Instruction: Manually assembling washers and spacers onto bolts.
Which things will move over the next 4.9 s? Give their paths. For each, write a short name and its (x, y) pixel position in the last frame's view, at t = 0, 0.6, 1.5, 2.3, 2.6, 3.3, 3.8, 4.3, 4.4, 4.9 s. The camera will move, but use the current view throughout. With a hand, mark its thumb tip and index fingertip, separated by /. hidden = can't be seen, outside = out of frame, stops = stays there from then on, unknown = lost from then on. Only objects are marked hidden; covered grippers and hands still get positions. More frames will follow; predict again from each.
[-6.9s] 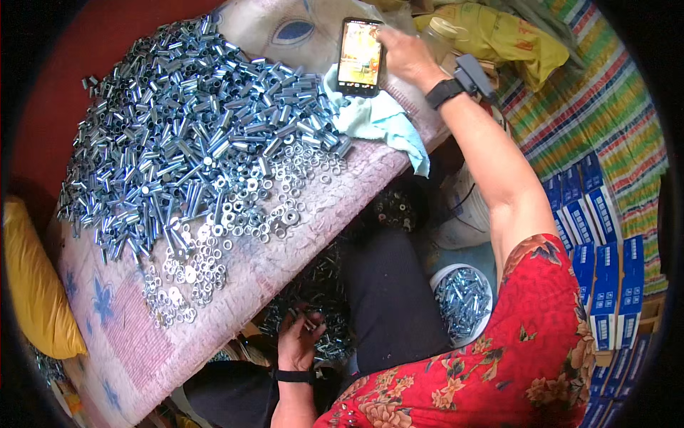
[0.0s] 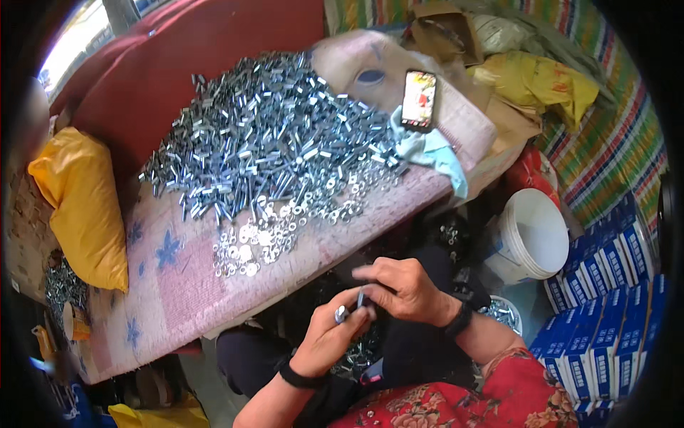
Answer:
steel bolt: (360, 301) (313, 272) (294, 270) (307, 279) (313, 282) (312, 295) (274, 272) (269, 273) (268, 274) (277, 274)
steel bolt: (341, 314) (290, 295) (277, 296) (286, 303) (290, 305) (294, 314) (262, 302) (259, 304) (258, 304) (265, 304)
metal spacer sleeve: hidden hidden (313, 144) (321, 246) (327, 253) (318, 285) (276, 279) (270, 280) (269, 281) (279, 281)
left hand: (361, 310)/(369, 295) (306, 285)/(321, 287) (290, 283)/(306, 283) unknown
right hand: (368, 294)/(362, 271) (315, 246)/(314, 241) (322, 155)/(320, 151) (327, 243)/(319, 230) (329, 253)/(328, 242) (308, 293)/(310, 282) (284, 223)/(283, 221) (274, 222)/(278, 217) (287, 208)/(291, 205) (305, 243)/(310, 236)

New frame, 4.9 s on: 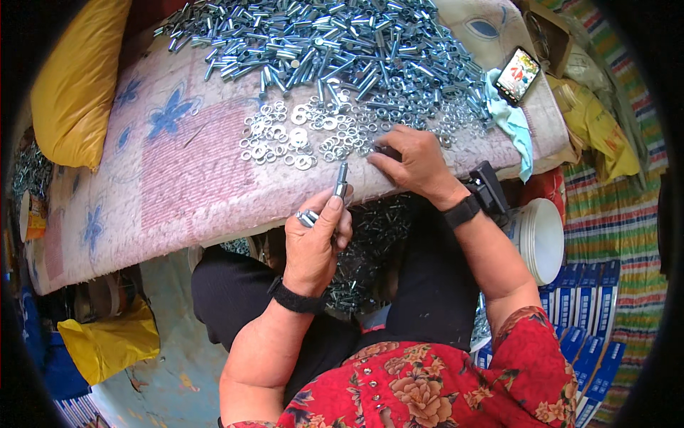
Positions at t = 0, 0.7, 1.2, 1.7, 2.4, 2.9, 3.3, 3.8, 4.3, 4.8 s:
steel bolt: (341, 180) (376, 194) (384, 197) (385, 198) (382, 186) (378, 185) (380, 186) (383, 195) (386, 207) (358, 181)
steel bolt: (310, 217) (337, 219) (346, 222) (347, 221) (343, 212) (339, 212) (341, 211) (337, 215) (338, 226) (317, 210)
steel bolt: (305, 220) (332, 222) (342, 225) (342, 224) (336, 213) (332, 214) (333, 214) (331, 219) (331, 228) (308, 212)
metal spacer sleeve: (340, 189) (371, 200) (378, 202) (380, 203) (377, 192) (373, 192) (375, 193) (376, 201) (379, 211) (355, 188)
silver washer: (371, 153) (387, 181) (399, 183) (396, 190) (383, 186) (378, 185) (381, 186) (384, 195) (388, 205) (358, 180)
steel hex nut: hidden hidden hidden hidden hidden (414, 123) (407, 143) (392, 184) (400, 200) (363, 171)
left hand: (337, 199)/(350, 191) (369, 210)/(376, 199) (379, 213)/(382, 194) (379, 215)/(383, 198) (372, 201)/(380, 191) (369, 201)/(378, 191) (371, 202)/(380, 194) (371, 209)/(383, 206) (373, 221)/(384, 212) (356, 204)/(369, 202)
right hand: (377, 153)/(384, 147) (393, 180)/(386, 181) (405, 173)/(394, 174) (404, 185)/(399, 183) (420, 131)/(417, 121) (424, 125)/(416, 117) (417, 157)/(405, 144) (400, 193)/(403, 181) (400, 207)/(411, 201) (383, 304)/(362, 244)

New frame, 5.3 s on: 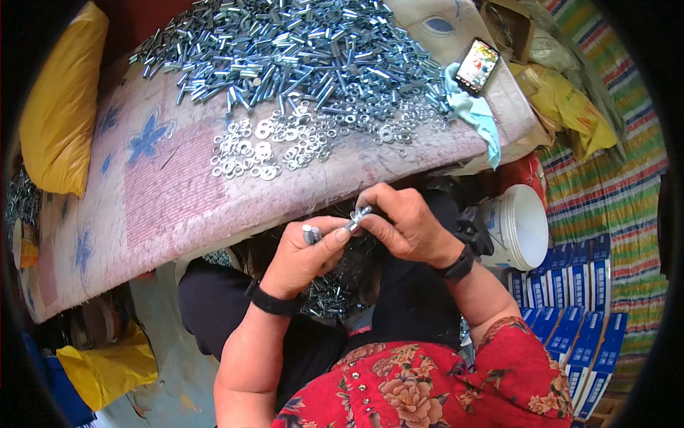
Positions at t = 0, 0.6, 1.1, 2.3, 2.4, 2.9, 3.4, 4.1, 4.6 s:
steel bolt: (313, 234) (331, 233) (332, 222) (330, 193) (338, 197) (340, 213) (317, 209) (265, 195) (264, 194)
steel bolt: (308, 234) hidden hidden (325, 208) (332, 210) (336, 225) (302, 229) (241, 228) (240, 226)
metal spacer sleeve: hidden (404, 91) (368, 183) (361, 177) (359, 184) (344, 210) (317, 207) (267, 205) (266, 203)
left hand: (346, 233)/(355, 231) (348, 232)/(355, 223) (348, 219)/(355, 214) (332, 199)/(331, 178) (334, 203)/(334, 179) (328, 229)/(336, 181) (318, 215)/(318, 200) (260, 209)/(276, 196) (258, 209)/(275, 196)
right hand: (361, 223)/(364, 210) (408, 95)/(403, 85) (364, 172)/(361, 167) (369, 182)/(360, 165) (368, 188)/(361, 172) (353, 218)/(354, 205) (318, 192)/(320, 192) (300, 143)/(298, 139) (298, 161)/(292, 150)

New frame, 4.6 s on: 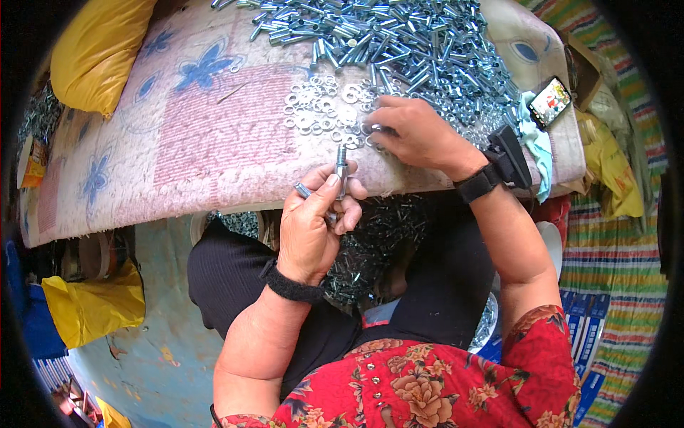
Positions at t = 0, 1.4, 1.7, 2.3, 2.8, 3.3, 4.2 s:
steel bolt: (341, 163) (412, 175) (426, 184) (436, 182) (434, 178) (429, 166) (414, 162)
steel bolt: (303, 190) (374, 197) (383, 202) (403, 204) (400, 196) (392, 186) (380, 181)
metal spacer sleeve: (341, 172) (408, 179) (421, 188) (432, 184) (429, 181) (423, 172) (411, 168)
silver washer: (375, 128) (430, 163) (438, 179) (448, 178) (443, 174) (428, 168) (414, 163)
left hand: (331, 177)/(351, 168) (405, 187)/(410, 167) (419, 199)/(425, 180) (427, 193)/(435, 175) (428, 187)/(432, 172) (427, 182)/(429, 167) (412, 175)/(416, 172)
right hand: (377, 138)/(373, 124) (440, 161)/(431, 144) (448, 183)/(444, 172) (457, 182)/(453, 173) (451, 180)/(446, 166) (437, 171)/(431, 162) (455, 117)/(456, 113)

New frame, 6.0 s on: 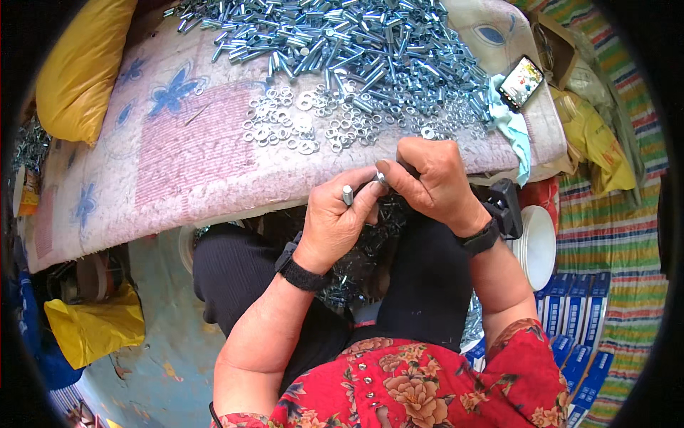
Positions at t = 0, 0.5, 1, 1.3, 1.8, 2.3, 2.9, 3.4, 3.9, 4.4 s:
steel bolt: (379, 179) (387, 184) (399, 194) (360, 163) (389, 203) hidden hidden hidden hidden hidden
steel bolt: (347, 195) (343, 197) (350, 209) (316, 187) (351, 217) (364, 209) (366, 187) (343, 176) (318, 166) (267, 155)
metal spacer sleeve: hidden (383, 188) (391, 197) (357, 168) hidden hidden hidden hidden hidden hidden
metal spacer sleeve: hidden hidden hidden hidden hidden (375, 99) (381, 178) (348, 175) (317, 173) (269, 166)
silver washer: (379, 178) (386, 184) (396, 195) (360, 163) hidden hidden hidden hidden hidden hidden
steel hex nut: hidden (394, 182) (409, 191) (363, 158) (395, 199) hidden hidden hidden hidden hidden
left hand: (378, 188)/(383, 177) (378, 194)/(386, 179) (388, 206)/(396, 191) (355, 177)/(365, 174) (382, 218)/(386, 211) (373, 213)/(367, 204) (355, 198)/(367, 182) (380, 215)/(369, 165) (316, 189)/(321, 169) (267, 177)/(274, 157)
right hand: (382, 166)/(414, 172) (400, 189)/(404, 171) (415, 128)/(421, 125) (345, 334)/(327, 293) (383, 207)/(405, 205) (369, 103)/(373, 100) (397, 176)/(390, 165) (368, 201)/(362, 204) (332, 129)/(331, 126) (319, 113)/(315, 109)

